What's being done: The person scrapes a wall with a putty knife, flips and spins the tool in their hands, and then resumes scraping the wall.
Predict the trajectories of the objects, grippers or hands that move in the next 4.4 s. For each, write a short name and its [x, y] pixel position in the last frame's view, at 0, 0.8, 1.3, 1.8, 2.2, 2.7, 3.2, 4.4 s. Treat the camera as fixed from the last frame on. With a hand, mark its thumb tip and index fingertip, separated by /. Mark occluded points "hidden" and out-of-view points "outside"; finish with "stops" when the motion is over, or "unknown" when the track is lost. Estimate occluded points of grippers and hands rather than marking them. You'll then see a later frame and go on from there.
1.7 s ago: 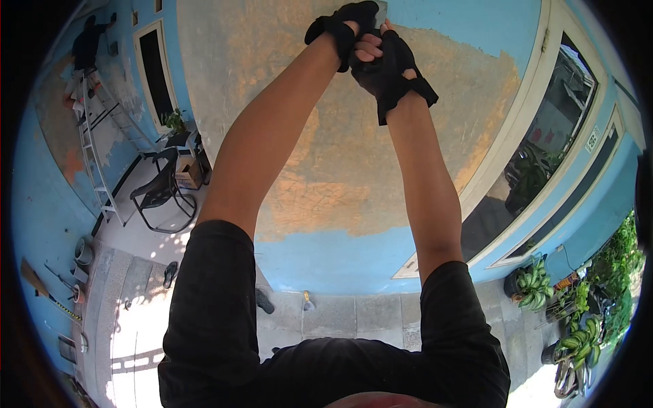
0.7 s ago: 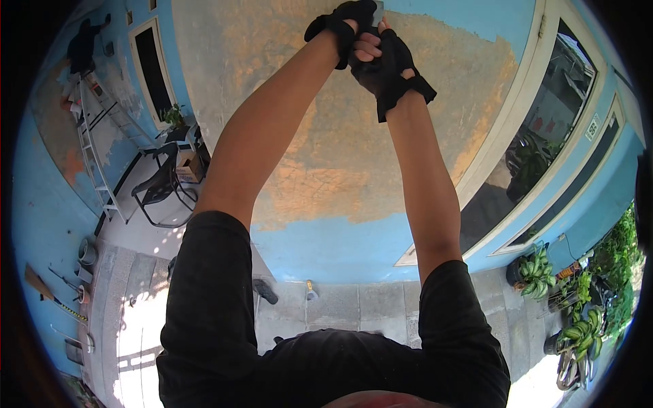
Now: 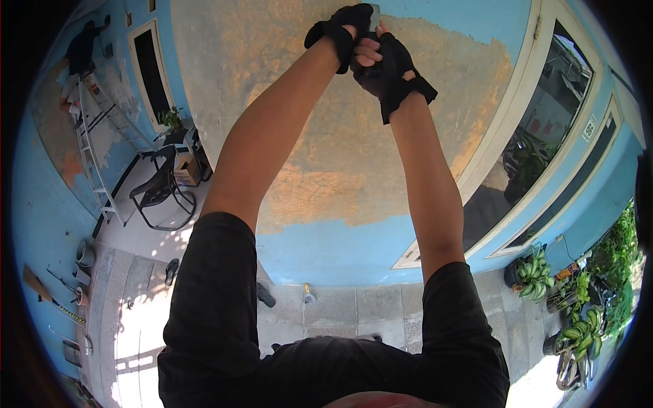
metal putty knife with black handle: [371, 32] [378, 47] [388, 43] [384, 244] [422, 224] [418, 215] [364, 191] [398, 62]
left hand: [373, 5]/[379, 22] [380, 24]/[384, 44] [378, 46]/[389, 56] [378, 243]/[389, 249] [401, 235]/[406, 234] [380, 217]/[390, 213] [365, 190]/[374, 183] [395, 40]/[410, 52]
right hand: [381, 26]/[376, 36] [388, 43]/[382, 54] [395, 43]/[387, 46] [389, 251]/[387, 245] [423, 233]/[420, 226] [420, 225]/[415, 220] [367, 214]/[372, 189] [409, 72]/[406, 72]

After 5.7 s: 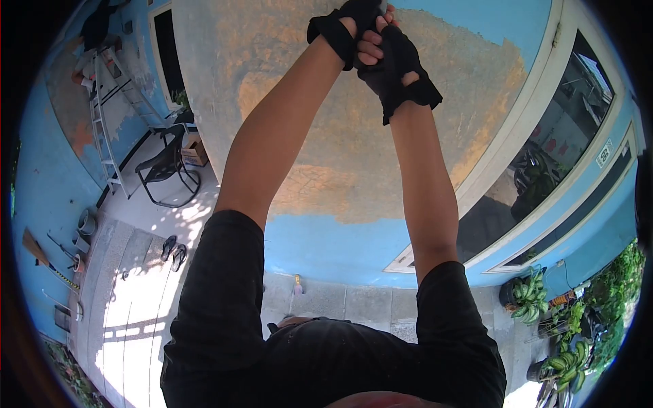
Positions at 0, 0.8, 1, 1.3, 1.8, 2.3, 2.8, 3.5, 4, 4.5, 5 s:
metal putty knife with black handle: [380, 22] [380, 33] [375, 45] [369, 38] [367, 36] [365, 34] [368, 31] [371, 43] [376, 43] [374, 27] [375, 35]
left hand: [379, 7]/[390, 23] [381, 17]/[386, 32] [375, 15]/[388, 29] [368, 8]/[381, 22] [367, 5]/[378, 16] [370, 4]/[372, 20] outside/[371, 16] [376, 9]/[379, 26] [376, 16]/[379, 32] [381, 7]/[382, 22] [380, 8]/[379, 29]
right hand: [382, 24]/[388, 23] [385, 32]/[392, 26] [384, 42]/[388, 34] [383, 37]/[385, 32] [375, 31]/[378, 23] [372, 30]/[376, 22] [375, 29]/[380, 24] [380, 36]/[384, 31] [383, 42]/[388, 39] [382, 27]/[389, 23] [383, 38]/[390, 39]

